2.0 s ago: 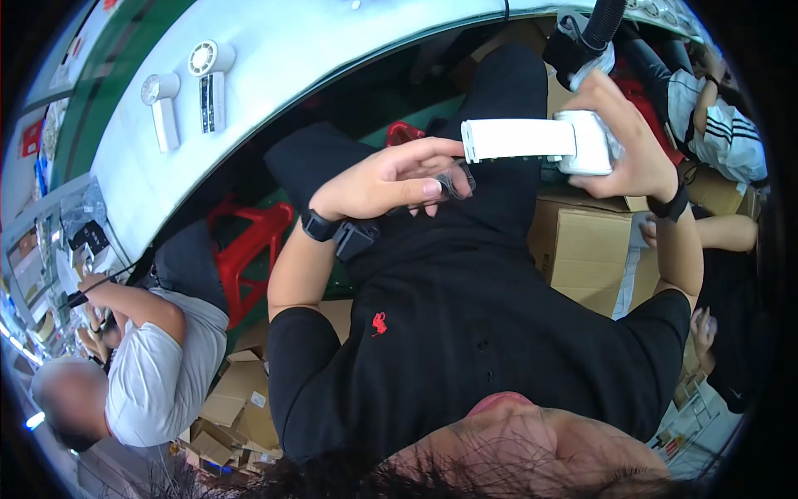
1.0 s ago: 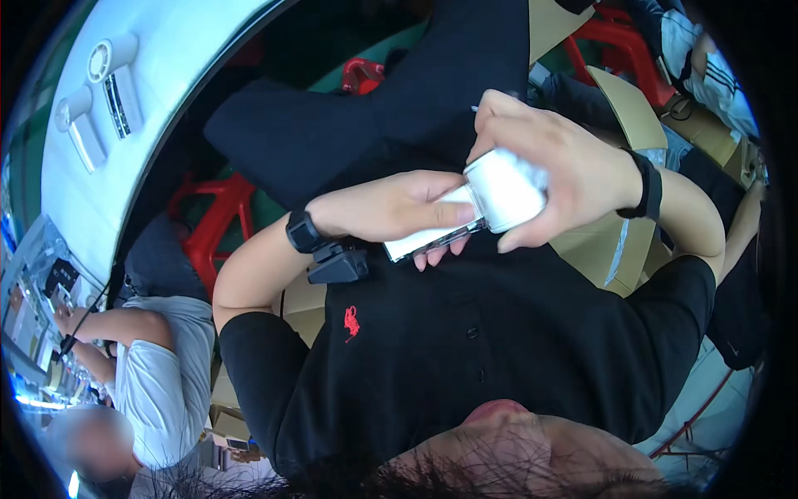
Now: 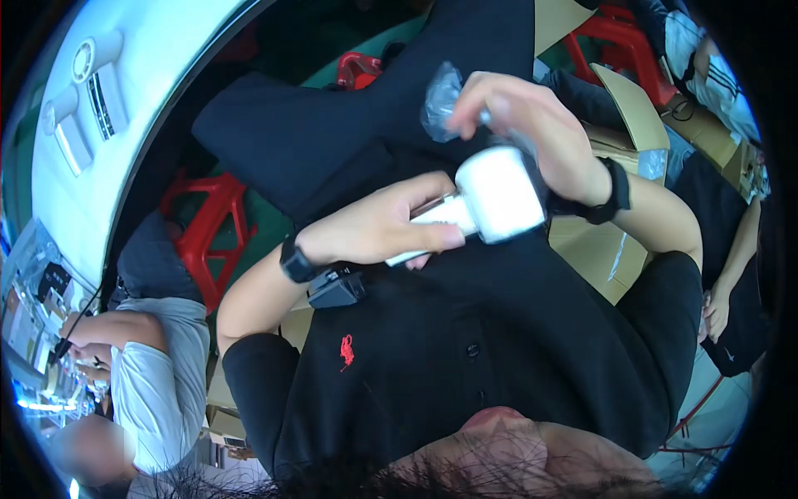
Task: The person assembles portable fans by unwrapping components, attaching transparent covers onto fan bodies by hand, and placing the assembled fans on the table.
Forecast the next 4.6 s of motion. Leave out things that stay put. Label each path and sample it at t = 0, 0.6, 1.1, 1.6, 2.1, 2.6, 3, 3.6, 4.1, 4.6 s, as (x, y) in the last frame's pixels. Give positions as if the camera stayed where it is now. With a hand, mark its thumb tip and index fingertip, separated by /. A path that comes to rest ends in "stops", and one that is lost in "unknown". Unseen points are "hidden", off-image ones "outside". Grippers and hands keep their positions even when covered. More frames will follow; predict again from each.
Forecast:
white handheld fan: (471, 210) (478, 198) (470, 194) (475, 211) (475, 210) (437, 173) (462, 176) (441, 140) (328, 125) (60, 195)
crumpled clear plastic bags: (446, 106) (440, 130) (411, 119) (404, 169) (408, 169) (395, 156) (398, 163) (501, 166) (438, 114) (437, 161)
left hand: (456, 217)/(457, 220) (479, 225)/(444, 189) (451, 211)/(455, 217) (460, 251)/(433, 207) (465, 241)/(436, 205) (416, 200)/(433, 197) (458, 210)/(434, 193) (332, 101)/(428, 139) (290, 199)/(275, 127) (72, 189)/(62, 202)
right hand: (500, 127)/(462, 147) (502, 126)/(461, 158) (475, 115)/(448, 159) (485, 128)/(448, 183) (473, 141)/(451, 176) (457, 85)/(422, 119) (455, 104)/(430, 143) (455, 60)/(424, 104) (438, 32)/(437, 63) (466, 146)/(452, 142)

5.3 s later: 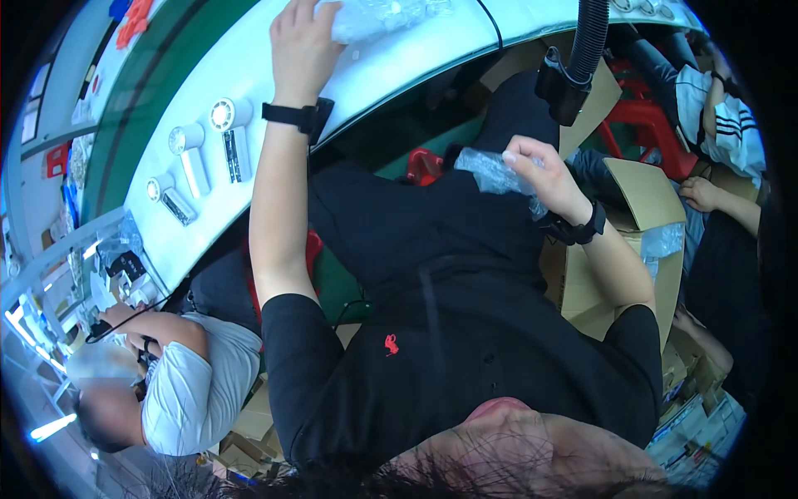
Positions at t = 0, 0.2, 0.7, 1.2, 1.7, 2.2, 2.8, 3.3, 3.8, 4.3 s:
white handheld fan: hidden hidden hidden hidden hidden hidden hidden (541, 153) (516, 169) (507, 175)
transparent fan cover: (343, 19) (293, 57) (348, 162) (388, 180) (473, 152) (524, 141) (434, 141) (404, 134) (377, 187) (460, 186)
crumpled clear plastic bags: (499, 175) (475, 135) (439, 176) (467, 179) (613, 207) (631, 56) (626, 105) (602, 195) (570, 201) (563, 171)
left hand: (343, 39)/outside (339, 59)/(312, 27) (402, 159)/(391, 131) (410, 176)/(402, 156) (501, 155)/(490, 141) (543, 155)/(536, 141) (424, 129)/(438, 115) (363, 124)/(393, 125) (344, 190)/(363, 157) (389, 176)/(464, 168)
right hand: (505, 160)/(509, 172) (486, 131)/(477, 130) (425, 168)/(409, 167) (466, 136)/(439, 131) (624, 188)/(603, 173) (624, 8)/(620, 9) outside (561, 167)/(604, 138) (540, 181)/(570, 155) (531, 185)/(538, 133)

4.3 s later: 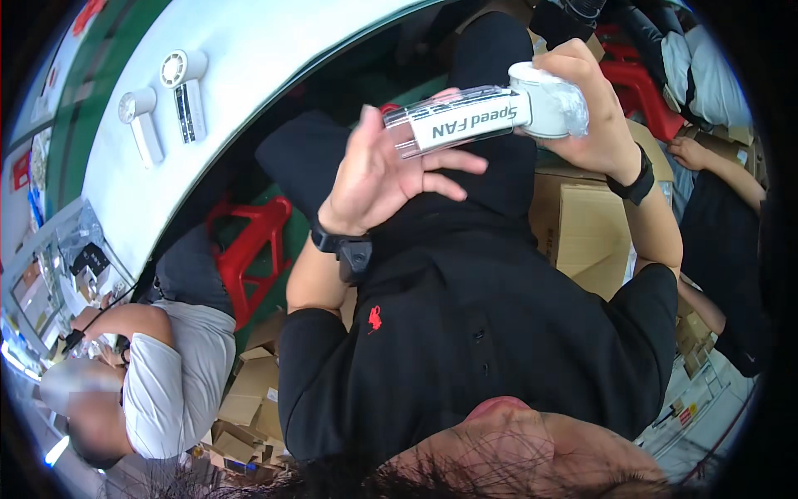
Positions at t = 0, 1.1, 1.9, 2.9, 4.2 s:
white handheld fan: (505, 110) (497, 156) (491, 231) (508, 237) hidden
transparent fan cover: (451, 121) (465, 170) hidden hidden hidden
crumpled clear plastic bags: (567, 110) (546, 143) (505, 178) (516, 219) (528, 218)
left hand: (367, 109)/(455, 102) (453, 207)/(465, 138) (492, 271)/(479, 270) (501, 246)/(479, 232) (563, 185)/(572, 131)
right hand: (529, 125)/(541, 65) (522, 105)/(498, 125) (497, 185)/(481, 198) (471, 308)/(447, 301) (528, 170)/(519, 171)

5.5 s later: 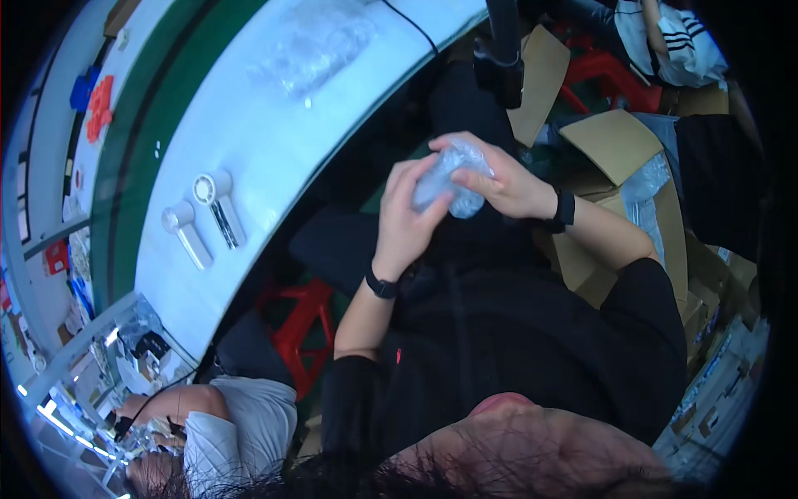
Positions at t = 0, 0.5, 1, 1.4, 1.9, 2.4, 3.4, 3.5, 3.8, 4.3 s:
transparent fan cover: (439, 181) (442, 194) (452, 213) (461, 255) (470, 244) (454, 238) (499, 133) (499, 131) (493, 152) (415, 191)
crumpled clear plastic bags: (468, 181) (469, 215) (474, 224) (484, 187) (463, 198) (484, 173) hidden hidden hidden (607, 146)
left hand: (455, 210)/(429, 158) (458, 204)/(441, 168) (460, 202)/(459, 187) (476, 233)/(480, 216) (479, 212)/(474, 186) (473, 241)/(470, 195) (514, 140)/(501, 120) (515, 140)/(503, 119) (506, 159)/(503, 137) (413, 205)/(417, 161)
right hand: (455, 180)/(438, 149) (462, 200)/(458, 189) (459, 189)/(460, 181) (476, 166)/(476, 168) (462, 202)/(457, 192) (482, 175)/(466, 156) outside outside outside (659, 134)/(590, 90)

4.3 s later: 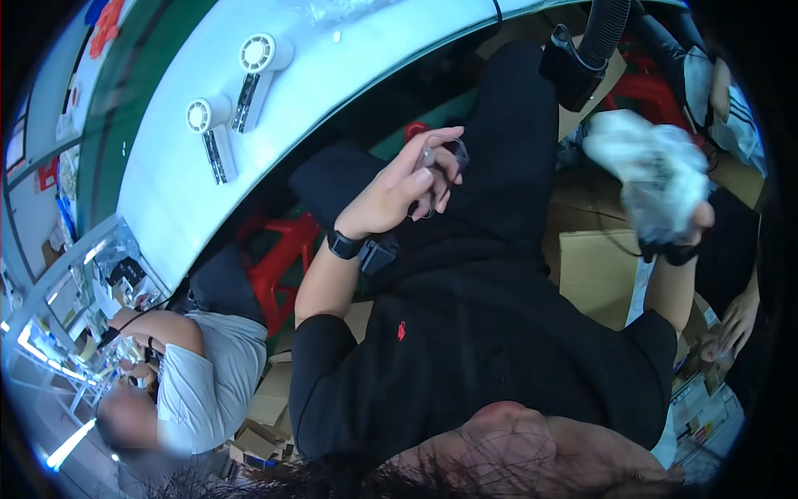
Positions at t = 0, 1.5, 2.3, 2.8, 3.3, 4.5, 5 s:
white handheld fan: (642, 156) (504, 183) (496, 186) (501, 195) (497, 257) (488, 274) (498, 288)
transparent fan cover: (443, 165) (447, 192) (462, 187) (476, 201) hidden hidden hidden
crumpled clear plastic bags: (661, 200) (580, 202) (567, 213) (555, 195) (518, 210) (520, 240) (504, 241)
left hand: (437, 181)/(453, 130) (426, 185)/(447, 171) (400, 170)/(458, 161) (462, 226)/(471, 175) (496, 274)/(486, 270) (491, 288)/(481, 285) (498, 298)/(490, 302)
right hand: (714, 219)/(667, 136) (565, 159)/(538, 157) (571, 173)/(533, 152) (539, 126)/(509, 138) (507, 203)/(489, 220) (496, 212)/(487, 243) (504, 237)/(490, 259)

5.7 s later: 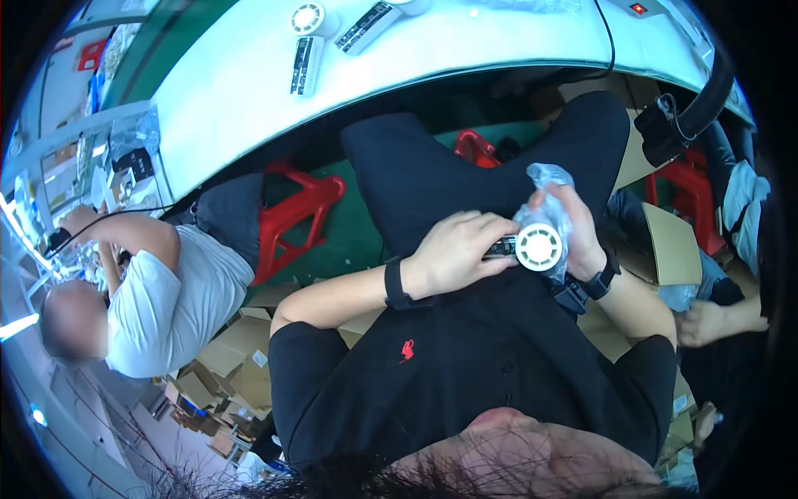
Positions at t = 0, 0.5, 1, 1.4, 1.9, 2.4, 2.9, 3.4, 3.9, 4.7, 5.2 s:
white handheld fan: (378, 19) (378, 19) (378, 19) (378, 19) (378, 19) (378, 19) (302, 20) (306, 30) stops
white handheld fan: (524, 247) (524, 250) (522, 278) (451, 205) (220, 66) (222, 70) stops
white handheld fan: (308, 44) (308, 44) (308, 44) (308, 44) (308, 44) (238, 52) (248, 58) stops
transparent fan cover: hidden hidden hidden hidden hidden hidden hidden outside (506, 109) (486, 121) (508, 205)
crumpled clear plastic bags: (549, 206) (542, 221) (536, 241) (567, 199) (570, 198) (572, 198) (567, 196) (565, 192) (538, 172) (575, 172) (548, 233)
left hand: (513, 259)/(515, 230) (509, 268)/(492, 242) (514, 290)/(502, 270) (435, 216)/(448, 201) (246, 66)/(223, 68) (273, 59)/(254, 33) (317, 47)/(284, 20) outside (522, 160)/(492, 58) (518, 141)/(495, 103) (519, 221)/(519, 190)
right hand: (553, 185)/(536, 201) (537, 211)/(520, 226) (536, 234)/(517, 244) (578, 164)/(571, 182) (582, 161)/(573, 178) (585, 164)/(575, 178) (581, 162)/(570, 173) (577, 163)/(564, 170) (513, 147)/(498, 115) (558, 158)/(543, 150) (518, 227)/(512, 218)

